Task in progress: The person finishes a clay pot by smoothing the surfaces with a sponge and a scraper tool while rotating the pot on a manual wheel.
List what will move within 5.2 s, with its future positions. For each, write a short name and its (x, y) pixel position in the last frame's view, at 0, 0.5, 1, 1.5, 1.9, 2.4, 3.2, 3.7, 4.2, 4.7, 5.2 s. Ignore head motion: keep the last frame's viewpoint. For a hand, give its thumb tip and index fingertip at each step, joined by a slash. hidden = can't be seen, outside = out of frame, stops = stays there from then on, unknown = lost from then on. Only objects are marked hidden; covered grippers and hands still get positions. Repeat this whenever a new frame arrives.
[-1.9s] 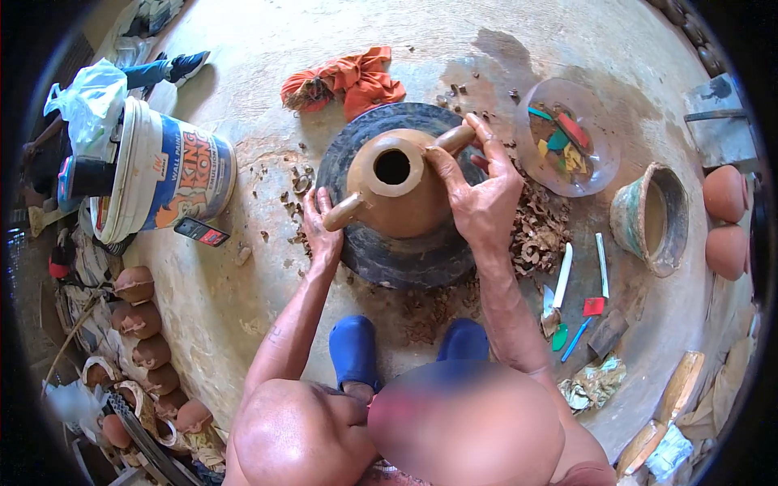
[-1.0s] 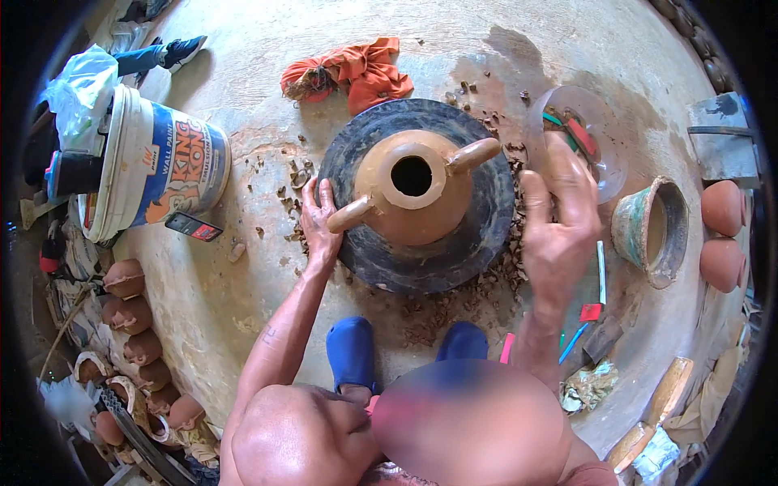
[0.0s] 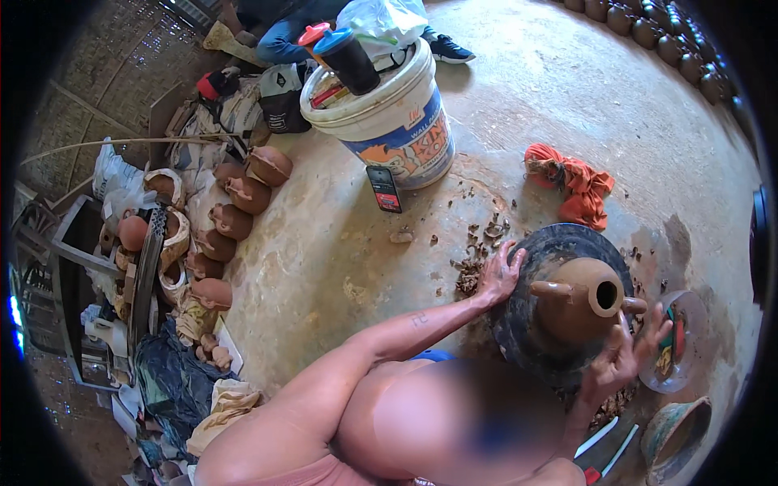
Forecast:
dark round pottery wheel: (563, 304) (564, 304) (569, 305) (564, 306) (558, 304) (538, 293) (549, 299) (550, 299) (550, 297) (550, 297) (541, 292)
left hand: (523, 248)/(511, 238) (525, 249)/(513, 239) (527, 245)/(515, 234) (531, 245)/(519, 237) (525, 245)/(513, 237) (509, 240)/(499, 231) (512, 241)/(501, 226) (515, 241)/(507, 229) (515, 239)/(508, 228) (516, 241)/(510, 234) (501, 237)/(496, 231)
right hand: (623, 330)/(640, 305) (638, 289)/(648, 286) (660, 317)/(653, 320) (640, 307)/(647, 296) (629, 304)/(648, 290) (640, 301)/(637, 302) (606, 331)/(617, 306) (600, 337)/(617, 309) (610, 333)/(630, 318) (625, 309)/(643, 298) (616, 302)/(622, 296)

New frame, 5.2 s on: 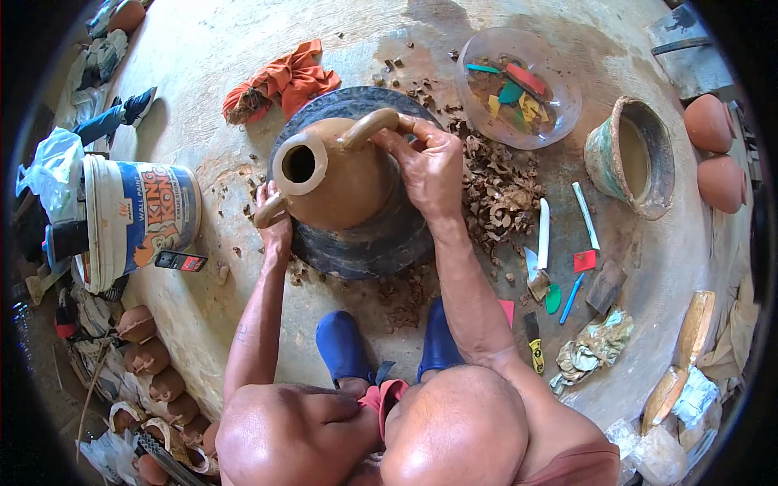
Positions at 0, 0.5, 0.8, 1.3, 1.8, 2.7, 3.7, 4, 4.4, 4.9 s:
left hand: (277, 191)/(275, 189) (278, 192)/(277, 187) (274, 192)/(274, 189) (282, 186)/(278, 184) (281, 182)/(278, 180) (281, 183)/(279, 180) (282, 181)/(281, 180) (281, 183)/(277, 182) (280, 192)/(274, 184) (289, 182)/(279, 168)
right hand: (374, 137)/(382, 123) (383, 138)/(393, 129) (403, 147)/(412, 138) (369, 178)/(382, 145) (373, 144)/(406, 115) (375, 135)/(393, 113) (388, 139)/(391, 121) (385, 153)/(383, 135) (399, 165)/(395, 147) (385, 159)/(387, 130)

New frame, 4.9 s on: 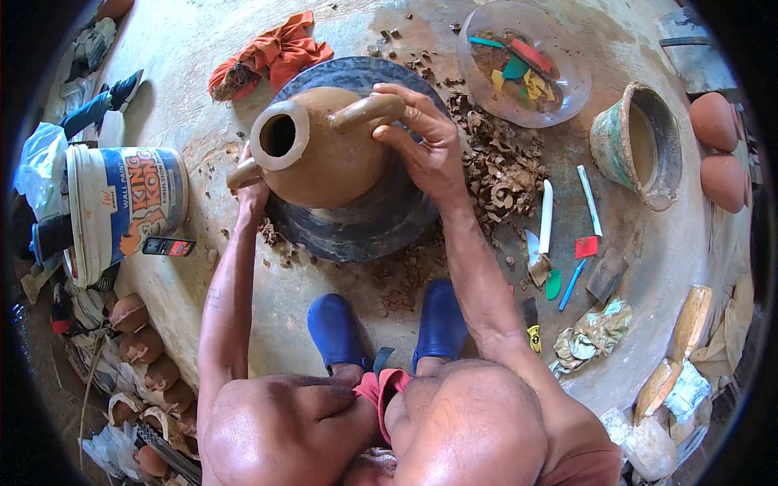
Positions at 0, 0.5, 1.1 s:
right hand: (376, 133)/(378, 101) (382, 159)/(382, 131) (358, 166)/(362, 130)

